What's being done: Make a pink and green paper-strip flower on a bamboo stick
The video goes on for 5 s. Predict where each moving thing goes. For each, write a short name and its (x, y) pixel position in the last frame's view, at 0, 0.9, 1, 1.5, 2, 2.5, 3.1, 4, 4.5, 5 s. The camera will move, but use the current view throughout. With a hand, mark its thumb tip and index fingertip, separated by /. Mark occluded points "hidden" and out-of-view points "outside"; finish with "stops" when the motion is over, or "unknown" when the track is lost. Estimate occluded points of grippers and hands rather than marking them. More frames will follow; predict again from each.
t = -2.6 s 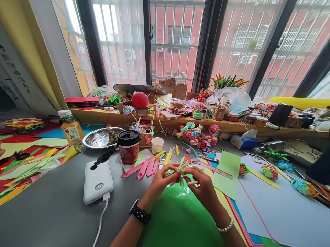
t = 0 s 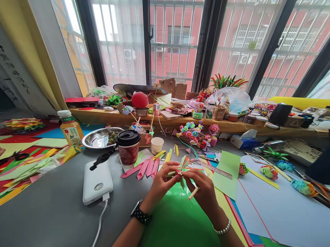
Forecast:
bamboo stick: (196, 190) (198, 190) (200, 189) (201, 169) (198, 178) (197, 181) (198, 183) (196, 191) stops
left hand: (181, 176)/(181, 174) (178, 173)/(177, 168) (178, 173)/(177, 166) (176, 172)/(173, 161) (172, 165)/(172, 162) (172, 168)/(172, 169) (181, 176)/(182, 172) (178, 177)/(184, 172) (178, 178)/(182, 176) (177, 180)/(179, 178)
right hand: (186, 178)/(180, 174) (186, 178)/(180, 173) (188, 176)/(184, 170) (192, 171)/(193, 166) (188, 173)/(187, 171) (186, 177)/(185, 175) (186, 177)/(184, 172) (187, 177)/(183, 172) (187, 178)/(184, 172) (184, 179)/(183, 179)

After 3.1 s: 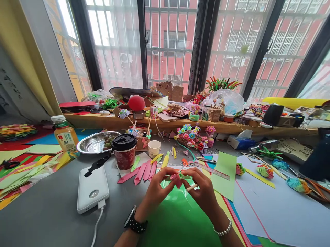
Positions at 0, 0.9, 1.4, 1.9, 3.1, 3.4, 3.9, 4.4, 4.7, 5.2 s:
pink and green folded paper flower: (177, 179) (179, 174) (179, 177) (177, 179) (178, 192) (178, 193) (178, 190) (177, 188) (177, 186) (177, 183)
bamboo stick: (195, 186) (193, 194) (194, 195) (194, 193) (193, 189) (194, 191) (192, 190) (190, 187) (189, 186) (189, 191)
left hand: (178, 179)/(179, 175) (176, 181)/(181, 175) (175, 181)/(179, 179) (174, 183)/(176, 181) (179, 186)/(175, 183) (179, 188)/(175, 185) (178, 186)/(175, 184) (177, 184)/(174, 184) (177, 182)/(174, 182) (176, 180)/(174, 184)
right hand: (183, 180)/(181, 175) (184, 180)/(180, 175) (184, 181)/(180, 175) (181, 182)/(180, 182) (178, 186)/(182, 187) (178, 187)/(183, 188) (178, 186)/(181, 186) (180, 185)/(180, 187) (181, 183)/(179, 184) (181, 181)/(178, 183)

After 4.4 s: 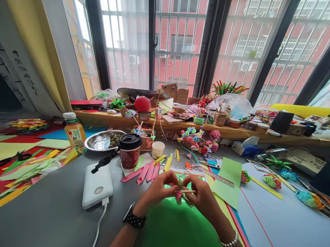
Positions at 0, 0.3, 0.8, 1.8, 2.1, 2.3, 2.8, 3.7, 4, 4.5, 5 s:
pink and green folded paper flower: (180, 191) (180, 189) (181, 186) (180, 181) stops
bamboo stick: (194, 191) (193, 190) (193, 196) (199, 188) stops
left hand: (181, 187)/(178, 187) (180, 185)/(177, 185) (179, 183)/(177, 186) (185, 187)/(185, 173) (184, 186)/(186, 176) (185, 187)/(187, 178) (185, 186)/(187, 177) (184, 186)/(187, 176) (184, 187)/(186, 175) stops
right hand: (183, 189)/(184, 190) (185, 187)/(183, 187) (185, 184)/(181, 186) (189, 181)/(186, 173) (189, 181)/(187, 179) (189, 181)/(187, 180) (189, 181)/(184, 176) (188, 181)/(184, 178) stops

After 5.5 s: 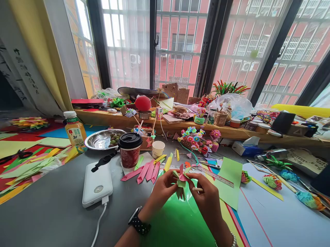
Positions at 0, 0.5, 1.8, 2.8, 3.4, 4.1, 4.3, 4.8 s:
pink and green folded paper flower: (181, 180) (181, 180) (180, 179) (179, 179) (180, 184) (180, 189) (181, 181) (181, 184)
bamboo stick: (200, 189) (200, 189) (198, 198) (195, 185) (203, 186) (201, 189) (204, 185) (206, 186)
left hand: (184, 184)/(183, 174) (184, 185)/(182, 174) (183, 182)/(180, 173) (179, 180)/(179, 174) (179, 182)/(176, 183) (178, 185)/(178, 188) (176, 175)/(177, 178) (180, 184)/(181, 184)
right hand: (189, 181)/(186, 177) (189, 180)/(186, 177) (188, 185)/(182, 178) (194, 185)/(188, 181) (189, 186)/(189, 189) (183, 190)/(184, 192) (184, 185)/(184, 187) (183, 184)/(183, 185)

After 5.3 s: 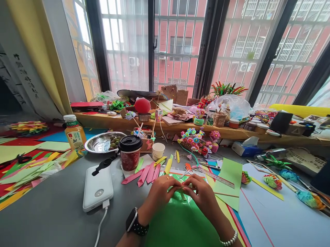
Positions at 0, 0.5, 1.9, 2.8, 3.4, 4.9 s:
pink and green folded paper flower: (181, 188) (183, 188) (180, 182) (183, 180) (180, 178) (180, 178)
left hand: (180, 187)/(183, 188) (181, 187)/(185, 189) (181, 183)/(180, 176) (182, 181)/(182, 174) (186, 188)/(184, 178) (185, 186)/(172, 160)
right hand: (183, 187)/(183, 188) (185, 186)/(186, 191) (187, 185)/(185, 187) (190, 182)/(188, 184) (189, 184)/(185, 184) (188, 185)/(183, 182)

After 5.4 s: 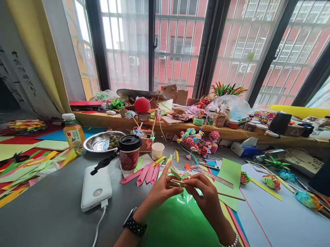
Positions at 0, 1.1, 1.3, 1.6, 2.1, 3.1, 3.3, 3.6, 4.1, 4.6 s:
bamboo stick: (208, 191) (207, 191) (207, 191) (207, 191) (200, 188) (200, 188) (200, 187) (201, 188) (200, 189) (201, 191)
left hand: (182, 187)/(172, 160) (178, 184)/(181, 184) (179, 183)/(181, 184) (177, 181)/(176, 174) (179, 179)/(181, 174) (181, 183)/(181, 177) (182, 184)/(183, 179) (182, 184)/(185, 181) (181, 181)/(184, 179) (184, 187)/(186, 177)

